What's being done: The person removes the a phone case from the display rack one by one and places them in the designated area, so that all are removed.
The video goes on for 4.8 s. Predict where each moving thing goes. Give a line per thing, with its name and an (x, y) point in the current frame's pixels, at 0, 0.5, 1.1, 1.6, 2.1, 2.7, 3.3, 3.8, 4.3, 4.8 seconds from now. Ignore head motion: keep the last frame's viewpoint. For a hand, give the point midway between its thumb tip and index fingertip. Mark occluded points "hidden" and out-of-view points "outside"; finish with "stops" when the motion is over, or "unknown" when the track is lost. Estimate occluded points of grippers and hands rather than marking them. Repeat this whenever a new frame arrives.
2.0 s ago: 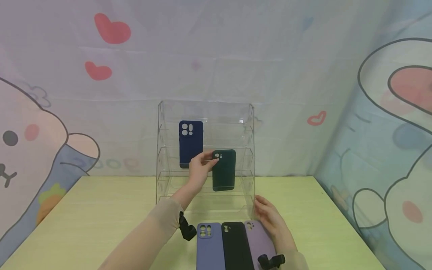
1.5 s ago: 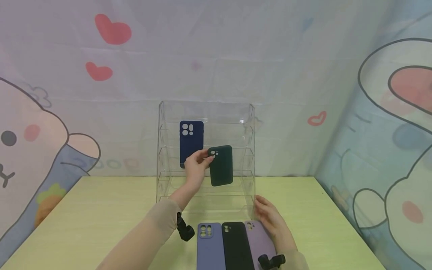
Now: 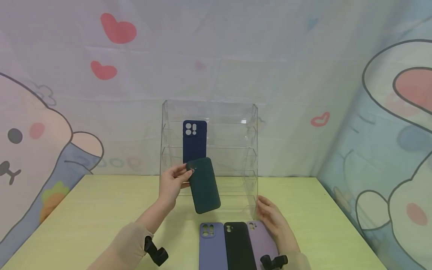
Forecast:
dark green phone case: (203, 185) (197, 210) (188, 235) (184, 244) (185, 246) stops
left hand: (191, 166) (188, 184) (184, 207) (180, 218) (180, 221) (180, 223) (179, 224) (178, 221) (180, 212) (181, 177)

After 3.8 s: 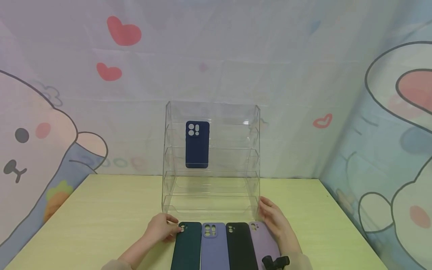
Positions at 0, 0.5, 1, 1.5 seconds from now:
left hand: (180, 221) (182, 211) (184, 177) (184, 148)

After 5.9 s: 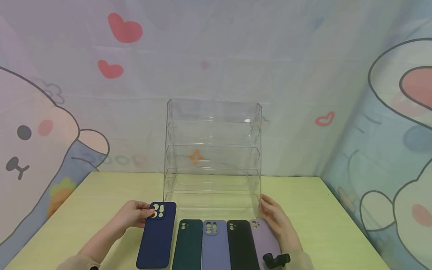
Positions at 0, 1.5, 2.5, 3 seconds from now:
navy blue phone case: (157, 235) (161, 244) stops
left hand: (156, 205) (160, 220) stops

